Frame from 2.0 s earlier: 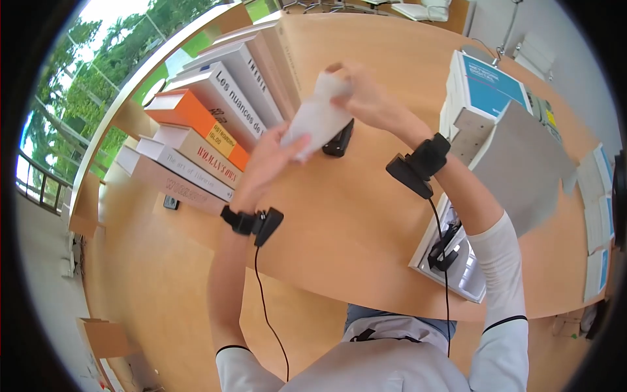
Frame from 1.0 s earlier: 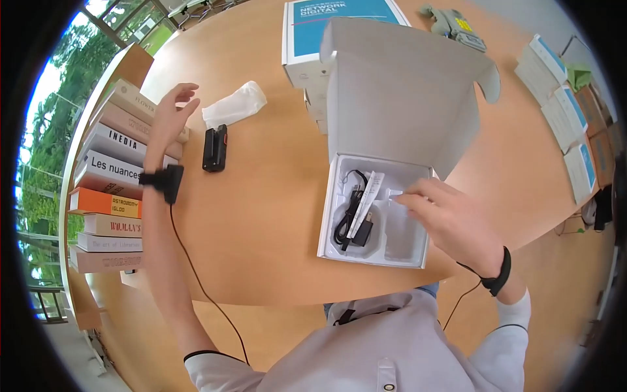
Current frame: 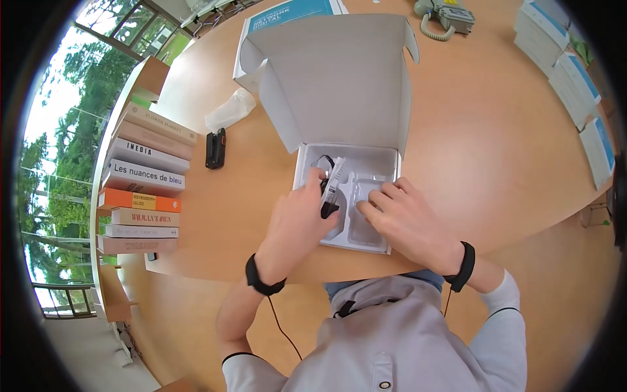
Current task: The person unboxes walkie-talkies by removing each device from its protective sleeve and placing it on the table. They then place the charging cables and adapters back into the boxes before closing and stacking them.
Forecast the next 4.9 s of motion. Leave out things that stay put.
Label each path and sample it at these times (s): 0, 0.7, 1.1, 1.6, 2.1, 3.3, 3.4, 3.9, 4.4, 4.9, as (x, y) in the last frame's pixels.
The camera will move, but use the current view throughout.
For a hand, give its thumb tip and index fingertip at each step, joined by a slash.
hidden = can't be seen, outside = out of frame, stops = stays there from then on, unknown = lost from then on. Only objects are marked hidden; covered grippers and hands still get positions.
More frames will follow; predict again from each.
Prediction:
white and teal cardboard box: (348, 184) (340, 179) (373, 194) (446, 134) (430, 92) (424, 97) stops
black cable and adapter bundle with white tag: (330, 189) (197, 155) stops
white and teal cardboard box: (284, 20) (284, 20) (284, 20) (284, 20) (290, 33) (355, 206) (352, 217) (358, 204) (340, 202) (340, 202)
black walkie-talkie: hidden hidden hidden hidden hidden hidden (359, 235) (376, 225) (358, 214) (300, 225)
white protective sleeve: hidden hidden hidden hidden hidden hidden (359, 231) (377, 220) (363, 207) (317, 213)
left hand: (333, 216)/(320, 179) (205, 155)/(190, 146) (190, 145)/(179, 135) (214, 64)/(230, 66) (244, 52)/(260, 64) (309, 239)/(312, 215) (315, 241)/(309, 209) (309, 242)/(302, 211) (345, 239)/(329, 183) (305, 249)/(290, 201)
right hand: (385, 219)/(377, 212) (369, 254)/(345, 235) (399, 269)/(375, 255) (469, 200)/(451, 179) (463, 149)/(444, 121) (420, 248)/(405, 240) (414, 184)/(405, 173) (385, 197)/(369, 187) (376, 235)/(363, 224) (332, 199)/(310, 200)

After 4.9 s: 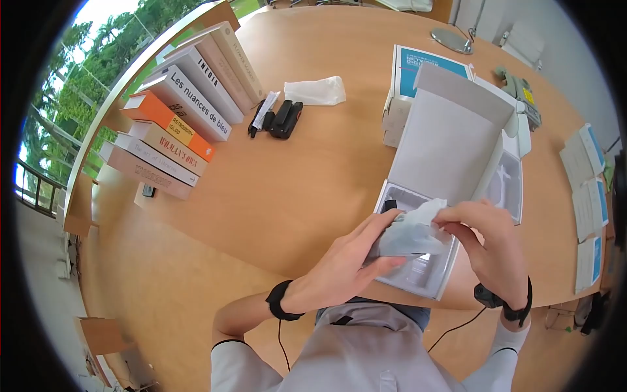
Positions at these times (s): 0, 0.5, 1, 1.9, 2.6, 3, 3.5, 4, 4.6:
black walkie-talkie: (404, 238) (362, 239) (335, 231) (400, 203) (381, 200) (356, 209) (311, 167) (346, 125) (349, 126)
white protective sleeve: (409, 232) (367, 235) (338, 234) (319, 85) stops
left hand: (402, 261)/(396, 212) (356, 263)/(354, 221) (319, 255)/(321, 218) (305, 67)/(302, 56) (314, 76)/(319, 64) (342, 187)/(361, 183) (319, 172)/(307, 148) (355, 122)/(333, 122) (360, 123)/(334, 115)
right hand: (452, 228)/(441, 222) (413, 233)/(384, 225) (359, 223)/(347, 204) (431, 205)/(427, 184) (413, 190)/(405, 170) (375, 183)/(364, 174) (396, 219)/(379, 202) (420, 253)/(410, 242) (432, 262)/(424, 251)

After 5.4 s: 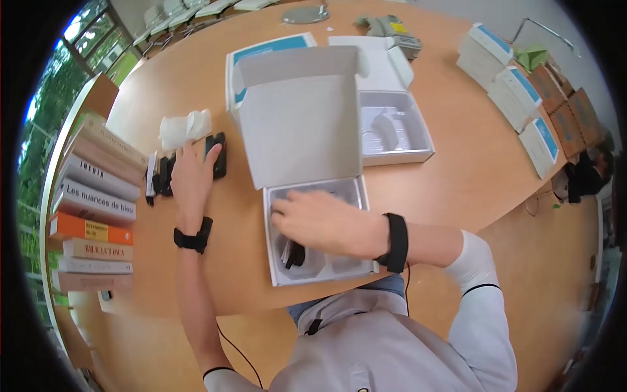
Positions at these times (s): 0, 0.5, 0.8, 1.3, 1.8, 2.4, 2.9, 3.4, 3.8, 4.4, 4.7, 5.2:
white and teal cardboard box: (319, 220) (319, 220) (319, 220) (319, 220) (319, 220) (319, 220) (319, 220) (327, 220) (354, 199) (403, 98) (390, 108) (387, 107)
black cable bundle with white tag: (294, 252) (306, 242) (304, 234) (185, 174) (195, 165) (192, 173) (192, 165) stops
black power adapter: hidden hidden (282, 208) (288, 203) (247, 200) (187, 165) (199, 164) stops
white and teal cardboard box: (250, 67) (250, 67) (250, 67) (250, 67) (250, 67) (250, 67) (250, 67) (250, 67) (250, 67) (250, 67) (250, 67) (273, 72)
left hand: (219, 146)/(194, 145) (312, 249)/(287, 235) (302, 243)/(289, 229) (185, 168)/(171, 162) (192, 169)/(182, 144) (190, 186)/(187, 175) (193, 186)/(186, 172) (233, 220)/(221, 191) (314, 245)/(277, 188) (285, 202)/(281, 174) (282, 200)/(278, 176) (242, 93)/(243, 100)
right hand: (301, 228)/(293, 222) (296, 212)/(292, 210) (297, 208)/(293, 205) (304, 202)/(295, 189) (259, 199)/(252, 189) (185, 161)/(177, 159) (195, 181)/(190, 176) (319, 285)/(308, 274) (370, 282)/(358, 270) (420, 143)/(408, 127) (406, 153)/(390, 139) (331, 106)/(328, 61)

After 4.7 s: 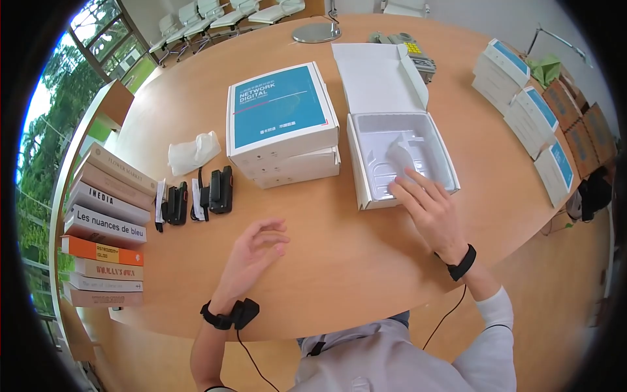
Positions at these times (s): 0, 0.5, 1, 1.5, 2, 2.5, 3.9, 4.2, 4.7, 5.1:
white and teal cardboard box: (280, 110) (274, 113) (274, 214) (307, 286) (311, 272) stops
black walkie-talkie: hidden hidden hidden hidden (337, 286) (338, 284) (321, 298) (297, 306) (270, 314) (215, 312)
white protective sleeve: hidden hidden hidden hidden (336, 279) (336, 278) (317, 296) (295, 309) (264, 317) (188, 279)
left hand: (284, 249)/(281, 222) (243, 137)/(245, 138) (246, 262)/(256, 237) (274, 313)/(277, 287) (276, 308)/(264, 284) (277, 306)/(265, 280) (332, 320)/(317, 267) (306, 326)/(283, 279) (281, 335)/(261, 296) (194, 289)/(219, 278)
right hand: (414, 200)/(397, 186) (333, 156)/(330, 104) (349, 261)/(316, 239) (369, 332)/(345, 329) (340, 151)/(322, 128) (338, 247)/(331, 241) (343, 304)/(342, 302) (337, 297)/(303, 302) (290, 305)/(258, 306) (245, 317)/(212, 320)

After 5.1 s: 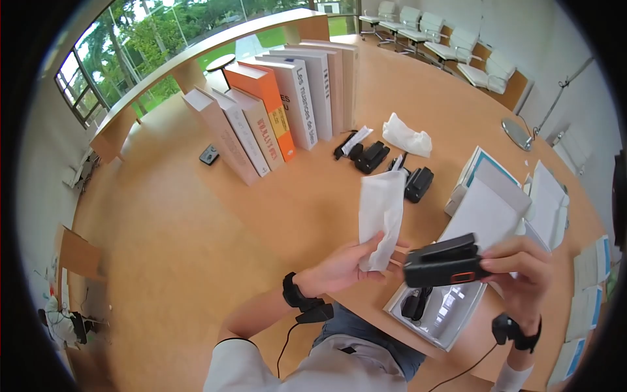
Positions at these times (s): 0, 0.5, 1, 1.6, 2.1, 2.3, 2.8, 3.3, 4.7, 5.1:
black walkie-talkie: (446, 263) (338, 215) (337, 193) (342, 184) stops
white protective sleeve: (380, 219) (305, 189) (314, 171) (307, 171) (317, 141) (375, 123) (409, 140) (411, 141) (406, 134) (406, 134)
black cable and adapter bundle with white tag: (415, 304) (415, 304) (415, 304) (415, 304) (415, 304) (415, 304) (415, 304) (415, 304) (420, 294) (427, 273)
left hand: (377, 230)/(400, 240) (320, 204)/(341, 208) (324, 182)/(340, 190) (308, 185)/(315, 185) (310, 151)/(310, 148) (355, 129)/(356, 124) (395, 140)/(405, 125) (407, 140)/(406, 132) (419, 299)/(420, 282) (429, 295)/(430, 278)
right hand: (478, 279)/(484, 265) (336, 247)/(345, 192) (333, 214)/(343, 170) (337, 200)/(352, 163) (371, 190)/(372, 159) (391, 215)/(388, 189) (477, 306)/(480, 288) (476, 322)/(479, 308) (447, 290)/(442, 287) (450, 291)/(444, 284)

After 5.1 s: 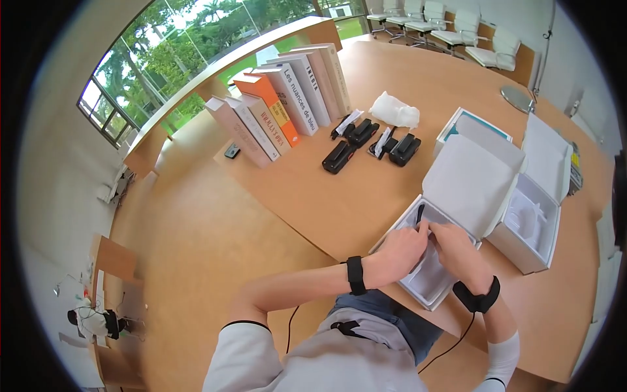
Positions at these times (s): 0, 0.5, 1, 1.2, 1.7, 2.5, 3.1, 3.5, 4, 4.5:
white and teal cardboard box: (431, 245) (431, 245) (430, 245) (430, 245) (425, 236) (431, 245) (482, 209) (571, 205) (547, 203) (548, 206)
black cable and adapter bundle with white tag: (419, 230) (419, 235) (402, 220) (389, 218) (311, 136) (326, 151) hidden hidden hidden hidden
left hand: (418, 249)/(417, 231) (412, 255)/(413, 231) (396, 229)/(395, 201) (386, 224)/(383, 197) (310, 137)/(301, 121) (331, 147)/(331, 137) (418, 209)/(429, 195) (432, 139)/(437, 116) (455, 143)/(443, 134) (456, 138)/(449, 143)
right hand: (438, 242)/(430, 235) (435, 240)/(435, 233) (437, 243)/(436, 211) (434, 242)/(430, 213) (435, 242)/(428, 220) (396, 287)/(398, 275) (460, 282)/(467, 264) (559, 256)/(566, 234) (536, 251)/(540, 227) (531, 250)/(539, 226)

